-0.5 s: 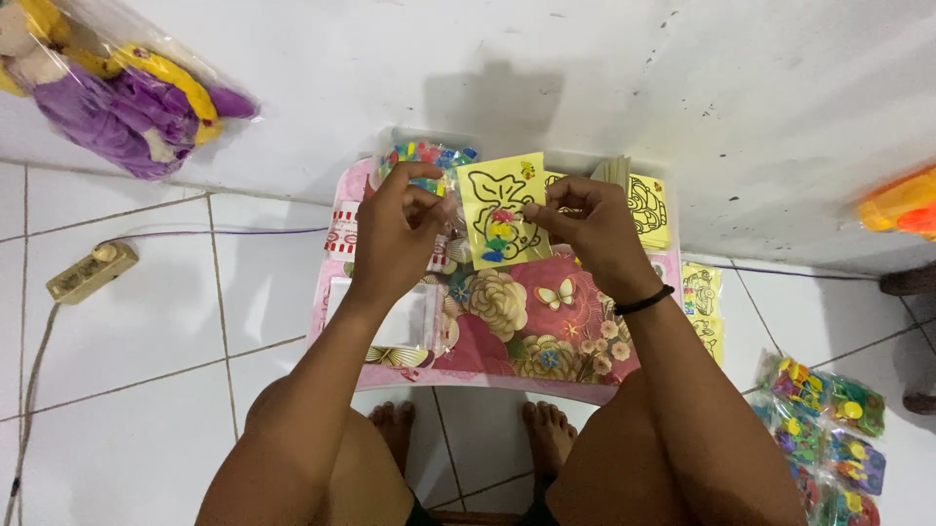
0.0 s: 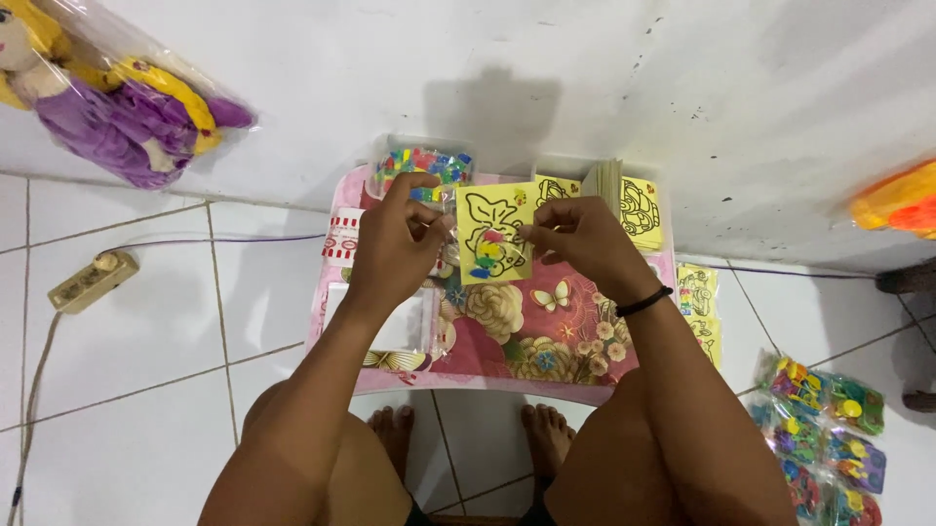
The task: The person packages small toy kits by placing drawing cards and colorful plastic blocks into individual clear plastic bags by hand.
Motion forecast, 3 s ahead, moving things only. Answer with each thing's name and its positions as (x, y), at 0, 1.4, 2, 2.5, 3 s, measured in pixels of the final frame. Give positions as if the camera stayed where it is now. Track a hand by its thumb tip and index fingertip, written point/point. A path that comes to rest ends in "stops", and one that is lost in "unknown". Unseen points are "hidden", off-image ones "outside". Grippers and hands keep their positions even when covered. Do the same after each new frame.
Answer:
clear bag with yellow drawing card and colorful blocks: (494, 232) (750, 363) (665, 394) (671, 390) (679, 384)
left hand: (444, 222)/(437, 185) (736, 335)/(740, 334) (763, 382)/(754, 384) (756, 374)/(748, 377) (752, 372)/(746, 377)
right hand: (526, 234)/(532, 236) (777, 364)/(774, 373) (681, 394)/(680, 396) (693, 393)/(695, 395) (676, 398)/(672, 377)

